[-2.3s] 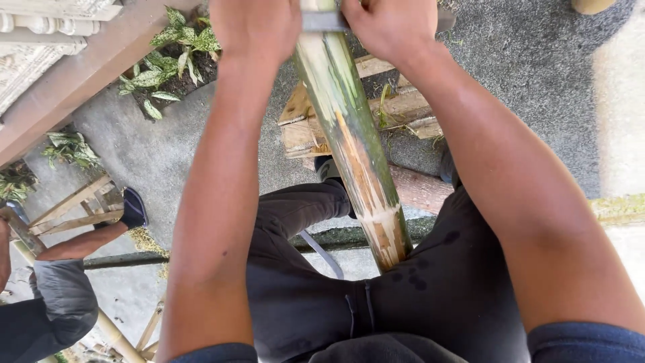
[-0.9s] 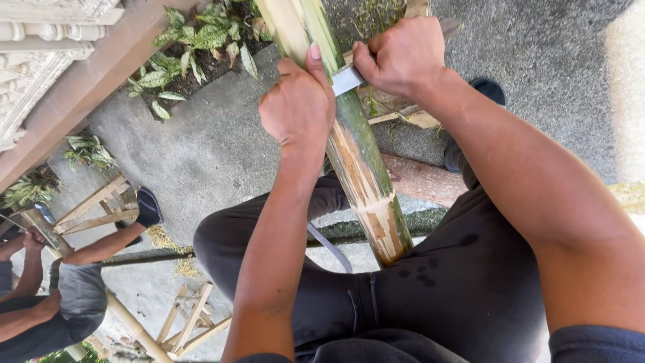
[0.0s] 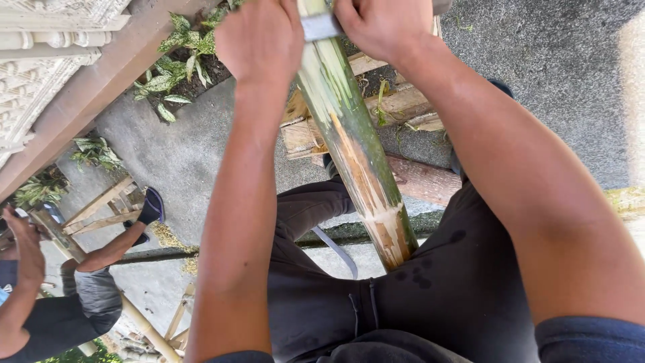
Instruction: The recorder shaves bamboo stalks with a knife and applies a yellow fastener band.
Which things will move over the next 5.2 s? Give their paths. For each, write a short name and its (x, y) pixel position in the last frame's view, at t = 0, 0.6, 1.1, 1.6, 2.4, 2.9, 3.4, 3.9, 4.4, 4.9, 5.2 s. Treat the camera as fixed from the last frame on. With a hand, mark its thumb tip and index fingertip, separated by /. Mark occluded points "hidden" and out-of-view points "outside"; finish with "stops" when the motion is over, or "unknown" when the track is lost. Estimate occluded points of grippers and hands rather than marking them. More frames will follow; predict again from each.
green bamboo pole: (350, 126) (350, 126) (350, 126) (350, 126) (350, 126) (350, 126) (338, 126) (339, 122) (354, 88) (355, 86) (346, 95)
long steel knife: (341, 23) (342, 41) (360, 85) (359, 75) (358, 69) (337, 6) outside outside outside outside outside
left hand: outside/(269, 20) (288, 3)/(277, 36) (307, 60)/(273, 64) (307, 48)/(283, 66) (306, 36)/(291, 65) outside/(273, 18) (316, 61)/(262, 51) (318, 122)/(283, 92) (332, 128)/(326, 75) (341, 115)/(300, 82) (329, 120)/(297, 78)
right hand: outside/(353, 15) (346, 13)/(370, 32) (361, 56)/(391, 75) (355, 44)/(383, 59) (352, 37)/(385, 58) outside/(359, 1) unknown

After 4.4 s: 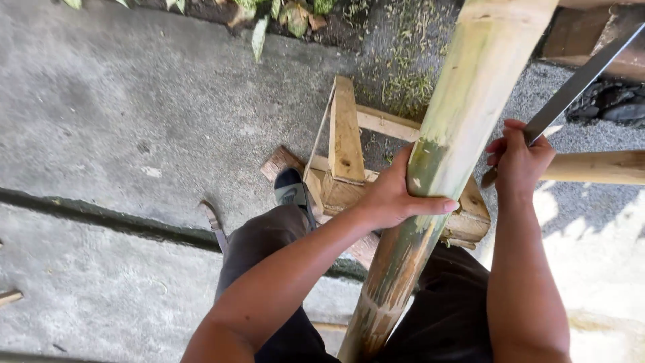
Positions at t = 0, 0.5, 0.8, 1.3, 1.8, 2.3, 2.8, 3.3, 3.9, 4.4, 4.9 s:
green bamboo pole: (441, 171) (436, 165) (424, 166) (413, 190) (408, 255) (397, 245) stops
long steel knife: (564, 96) (538, 110) (559, 113) (514, 164) (451, 233) (440, 255) (439, 253) (435, 254) (439, 234) (453, 206) (459, 186)
left hand: (453, 212)/(424, 142) (447, 199)/(399, 130) (437, 196)/(397, 123) (412, 179)/(396, 130) (413, 210)/(395, 166) (405, 211)/(393, 182) (392, 222)/(393, 189) (397, 211)/(392, 176) (406, 190)/(396, 185) (416, 160)/(406, 130) (428, 138)/(412, 139)
right hand: (508, 129)/(502, 125) (497, 132)/(492, 131) (517, 137)/(510, 135) (519, 150)/(498, 150) (420, 230)/(469, 222) (403, 253)/(464, 257) (402, 258)/(467, 266) (398, 258)/(464, 272) (403, 239)/(468, 254) (415, 214)/(482, 237) (422, 196)/(490, 205)

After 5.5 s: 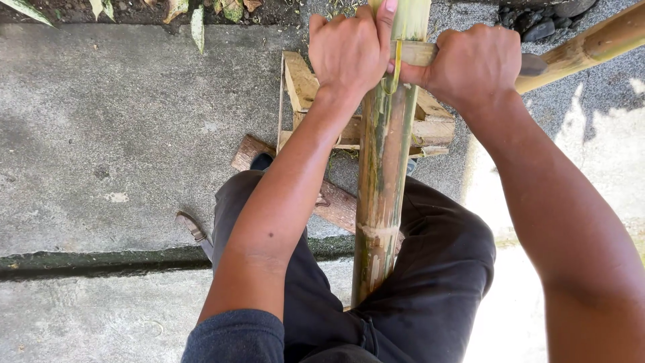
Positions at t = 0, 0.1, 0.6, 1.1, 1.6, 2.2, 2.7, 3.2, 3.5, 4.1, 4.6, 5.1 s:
long steel knife: (428, 54) (427, 47) (418, 125) (418, 119) (421, 54) (421, 143) (419, 119) (416, 46) (415, 122) (419, 66) (417, 87) (421, 82)
left hand: (389, 0)/(372, 34) outside/(372, 30) (381, 96)/(361, 62) (373, 79)/(357, 57) (380, 5)/(364, 35) (392, 102)/(357, 70) (385, 77)/(353, 51) (378, 5)/(359, 35) (383, 77)/(358, 50) (379, 29)/(365, 44) (381, 45)/(363, 45) (388, 37)/(369, 59)
right hand: (396, 76)/(456, 68) (393, 68)/(454, 64) (386, 136)/(441, 133) (390, 137)/(448, 142) (387, 76)/(448, 73) (387, 160)/(444, 149) (387, 137)/(441, 133) (386, 76)/(437, 51) (384, 137)/(439, 135) (387, 93)/(441, 77) (389, 109)/(448, 112) (393, 104)/(451, 100)

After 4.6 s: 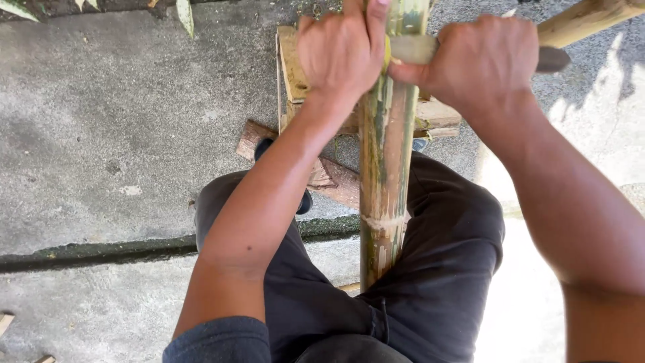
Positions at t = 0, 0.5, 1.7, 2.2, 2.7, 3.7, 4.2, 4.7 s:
long steel knife: (425, 49) (430, 42) (424, 48) (425, 62) (426, 76) (428, 110) (429, 84) (429, 81)
left hand: (381, 2)/(363, 5) outside/(370, 21) outside/(363, 26) unknown
right hand: (395, 78)/(464, 75) (399, 71)/(467, 61) (393, 76)/(461, 75) unknown

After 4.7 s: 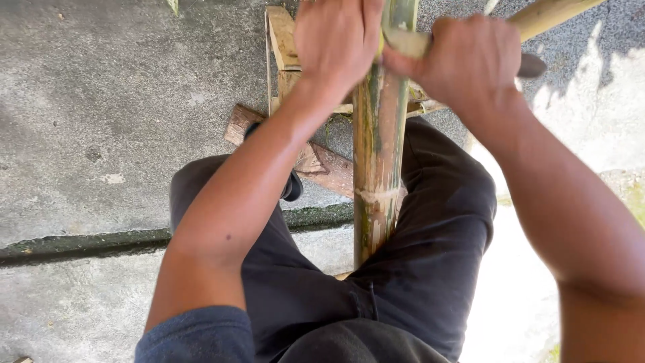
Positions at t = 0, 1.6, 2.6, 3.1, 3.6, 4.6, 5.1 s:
long steel knife: (417, 44) (411, 47) (424, 49) (419, 34) (414, 19) (422, 75) (409, 36)
left hand: outside/(362, 7) outside/(357, 19) outside unknown

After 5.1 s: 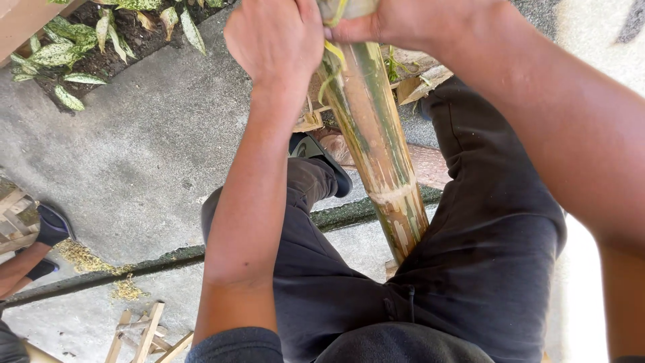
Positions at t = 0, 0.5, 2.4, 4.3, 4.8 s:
long steel knife: (363, 6) (351, 1) hidden (387, 60) (366, 13)
left hand: outside/(293, 16) outside/(292, 3) outside (329, 11)/(292, 0) outside/(302, 10)

